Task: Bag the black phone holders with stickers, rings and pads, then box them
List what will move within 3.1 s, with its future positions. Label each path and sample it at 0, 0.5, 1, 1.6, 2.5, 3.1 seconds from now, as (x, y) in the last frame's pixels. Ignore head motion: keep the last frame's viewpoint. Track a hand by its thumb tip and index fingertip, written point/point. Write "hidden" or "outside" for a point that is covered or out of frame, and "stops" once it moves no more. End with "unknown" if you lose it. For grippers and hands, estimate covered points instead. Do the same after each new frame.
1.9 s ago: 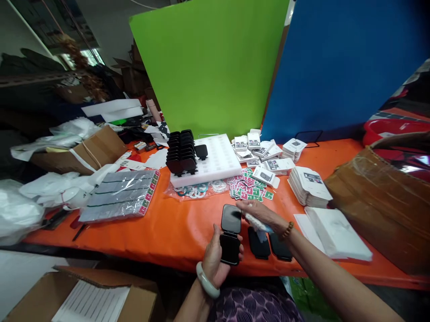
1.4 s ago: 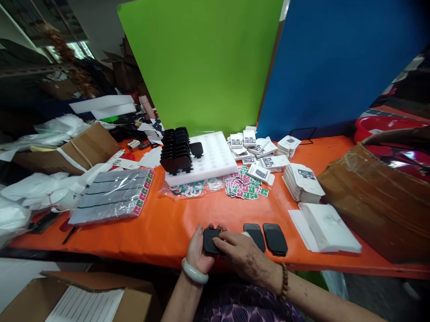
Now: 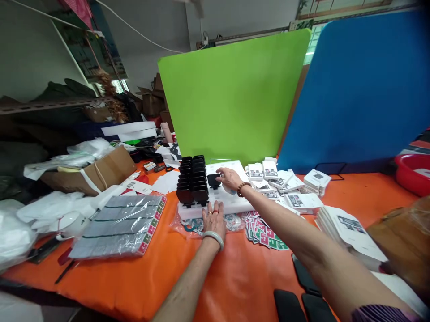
black phone holder: (214, 181) (235, 186) (256, 281) outside outside outside
left hand: (225, 221)/(225, 203) (227, 213)/(228, 206) (242, 262)/(255, 261) unknown
right hand: (218, 178)/(217, 173) (241, 171)/(241, 174) (259, 249)/(256, 244) (244, 264)/(243, 271) outside outside

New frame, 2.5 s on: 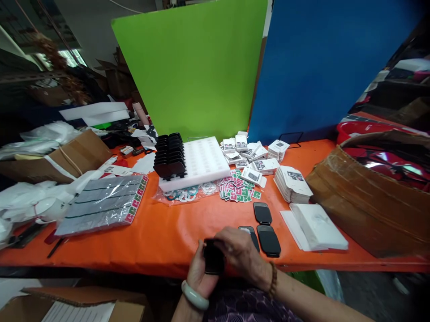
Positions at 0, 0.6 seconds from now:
black phone holder: (214, 257) (210, 268)
left hand: (205, 241)/(211, 241) (204, 249)/(210, 250)
right hand: (218, 242)/(216, 246) (217, 274)/(209, 264)

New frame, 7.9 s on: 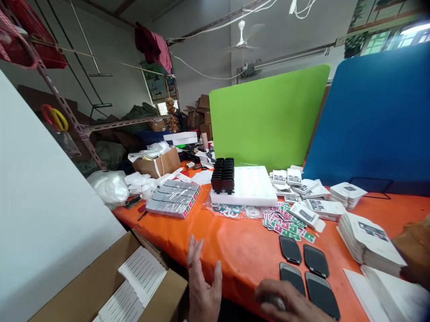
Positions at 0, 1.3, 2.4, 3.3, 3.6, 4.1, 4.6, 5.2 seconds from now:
black phone holder: hidden (240, 190) (254, 251) (246, 239) (233, 243) (265, 249) (268, 258) (265, 259)
left hand: (215, 261)/(203, 242) (227, 226)/(223, 222) (249, 238)/(259, 246) (239, 242)/(246, 244) (229, 241)/(233, 239) (262, 258)/(257, 255) (265, 267)/(262, 255) (236, 252)/(233, 246)
right hand: (265, 306)/(256, 301) (248, 181)/(251, 183) (248, 218)/(242, 220) (248, 233)/(249, 235) (237, 259)/(232, 256) (268, 251)/(265, 247) (272, 236)/(270, 236) (219, 179)/(217, 178)

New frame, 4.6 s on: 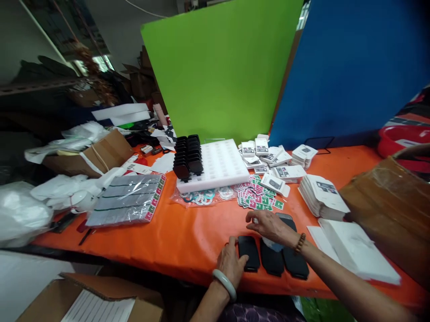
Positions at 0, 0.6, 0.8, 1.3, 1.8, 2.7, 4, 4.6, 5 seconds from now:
black phone holder: (181, 172) (178, 172) (178, 170) (207, 237) (219, 259) (204, 256) (242, 220) stops
black phone holder: hidden hidden hidden (195, 168) (195, 168) (195, 168) (193, 168) (208, 210) (212, 240)
left hand: (244, 256)/(240, 242) (214, 252)/(210, 243) (211, 247)/(206, 244) (190, 225)/(207, 226) (208, 235)/(222, 233) (196, 243)/(200, 242) (217, 242)/(215, 241) (190, 227)/(204, 227) (203, 231)/(219, 236)
right hand: (248, 224)/(246, 222) (180, 170)/(179, 168) (181, 166)/(180, 165) (211, 208)/(215, 207) (205, 219)/(199, 216) (216, 266)/(208, 259) (199, 166)/(198, 161) (209, 188)/(212, 186) (208, 230)/(206, 224)

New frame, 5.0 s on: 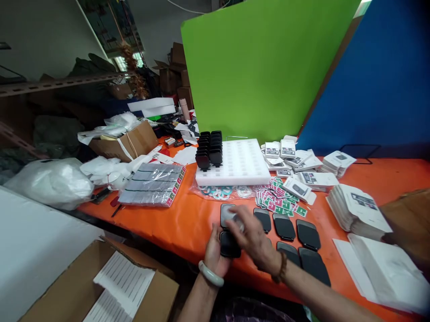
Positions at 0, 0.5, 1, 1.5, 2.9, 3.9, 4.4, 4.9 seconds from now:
black phone holder: (230, 231) (235, 238) (214, 248) (238, 237) (242, 246) stops
black phone holder: (202, 162) (202, 162) (202, 162) (202, 162) (210, 174) (227, 236) (216, 248) (215, 246)
left hand: (221, 222)/(237, 229) (225, 228)/(242, 234) (212, 231)/(217, 234) (230, 236)/(225, 232) (193, 212)/(200, 214) (218, 231)/(228, 234) unknown
right hand: (228, 221)/(225, 215) (238, 193)/(237, 208) (219, 259)/(215, 252) (243, 231)/(238, 227) (215, 159)/(217, 160) (229, 200)/(232, 211) (222, 248)/(217, 247) (221, 259)/(213, 250)

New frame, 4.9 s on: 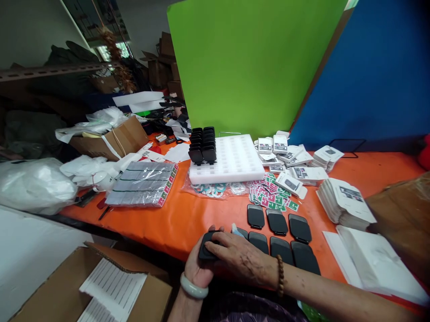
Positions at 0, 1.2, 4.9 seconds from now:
black phone holder: (208, 246) (237, 215) (236, 202)
left hand: (210, 235)/(216, 225) (223, 231)/(224, 221) (176, 137)/(173, 137)
right hand: (215, 260)/(206, 252) (240, 203)/(241, 204) (261, 193)/(259, 196)

